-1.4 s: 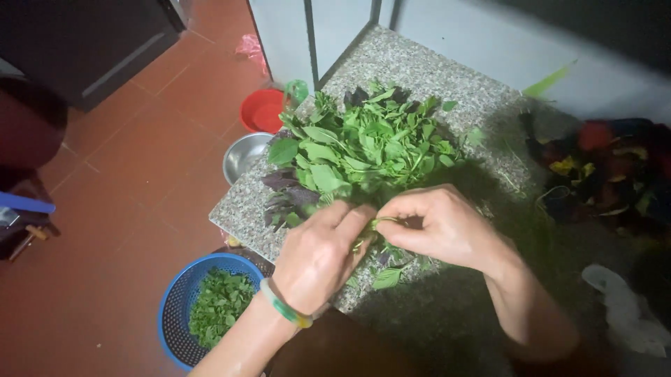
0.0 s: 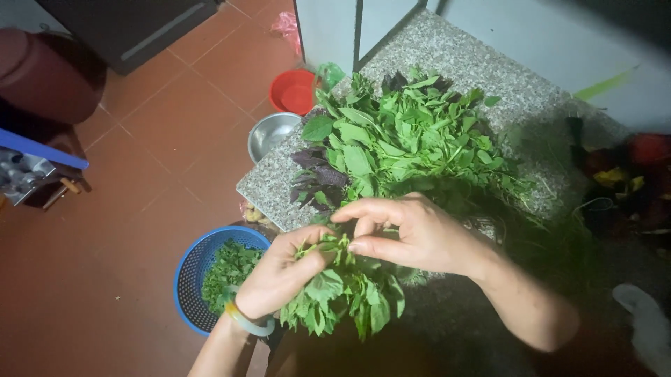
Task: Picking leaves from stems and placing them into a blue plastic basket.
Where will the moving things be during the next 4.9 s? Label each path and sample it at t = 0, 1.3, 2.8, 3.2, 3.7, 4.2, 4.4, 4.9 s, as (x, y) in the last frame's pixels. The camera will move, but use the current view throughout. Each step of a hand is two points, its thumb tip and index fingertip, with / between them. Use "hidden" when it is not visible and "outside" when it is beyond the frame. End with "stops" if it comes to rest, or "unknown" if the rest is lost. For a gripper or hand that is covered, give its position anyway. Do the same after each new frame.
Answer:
bunch of green leaves: (338, 287) (400, 265) (408, 260) (380, 264) (382, 262) (403, 263) (412, 263) (372, 225)
long green leafy stem: hidden (431, 228) (428, 220) (432, 219) (442, 203) (446, 210) (494, 196) (504, 213)
left hand: (331, 249)/(328, 263) (409, 243)/(415, 225) (414, 237)/(413, 239) (381, 233)/(390, 215) (400, 233)/(408, 218) (410, 228)/(419, 225) (425, 232)/(432, 233) (366, 189)/(379, 188)
right hand: (354, 247)/(337, 230) (446, 222)/(438, 221) (440, 211)/(439, 209) (471, 192)/(469, 188) (505, 175)/(503, 169) (513, 189)/(510, 184) (552, 188)/(547, 185) (542, 213)/(546, 206)

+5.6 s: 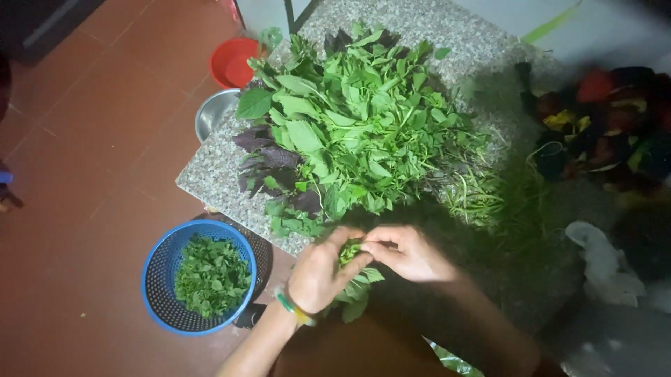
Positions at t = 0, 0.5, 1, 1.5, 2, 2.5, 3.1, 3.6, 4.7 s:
bunch of green leaves: (354, 278) (300, 289) (315, 267) (335, 266) (315, 274) (334, 235) (330, 235) (334, 219) (305, 225)
short green leafy sprig: hidden hidden hidden hidden (392, 130) (377, 146) (345, 191) (368, 201) (428, 209)
left hand: (370, 254)/(366, 239) (302, 257)/(305, 253) (318, 243)/(320, 226) (340, 232)/(349, 230) (321, 242)/(328, 239) (337, 198)/(345, 188) (349, 206)/(352, 205) (312, 205)/(343, 178) (306, 210)/(314, 200)
right hand: (368, 248)/(360, 248) (327, 218)/(326, 220) (327, 224)/(327, 224) (408, 253)/(418, 258) (419, 126)/(414, 128) (401, 155)/(394, 160) (370, 200)/(359, 187) (380, 207)/(373, 203) (431, 208)/(429, 206)

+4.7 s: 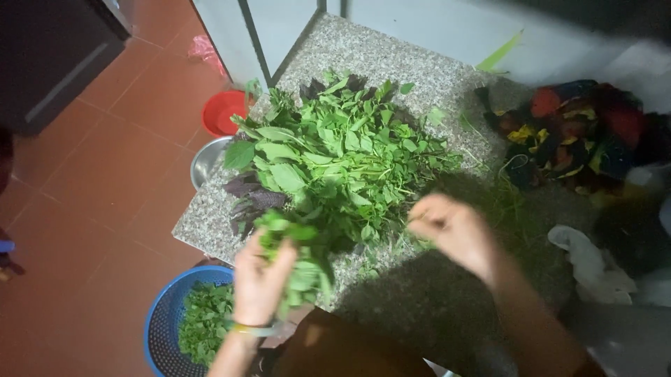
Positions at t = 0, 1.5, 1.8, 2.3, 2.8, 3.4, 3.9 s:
bunch of green leaves: (296, 257) (305, 265) (324, 271) (261, 256) (278, 260) (330, 299) (235, 280)
branched green leafy stem: hidden (327, 188) (312, 215) (322, 208) (339, 230) (358, 261) (428, 213)
left hand: (295, 242)/(301, 232) (305, 232)/(309, 231) (338, 240)/(321, 269) (267, 248)/(268, 229) (279, 242)/(285, 230) (330, 288)/(323, 290) (220, 266)/(216, 296)
right hand: (413, 227)/(412, 225) (371, 198)/(365, 196) (350, 229)/(346, 226) (363, 224)/(356, 221) (376, 237)/(369, 234) (370, 260)/(371, 259) (439, 217)/(444, 221)

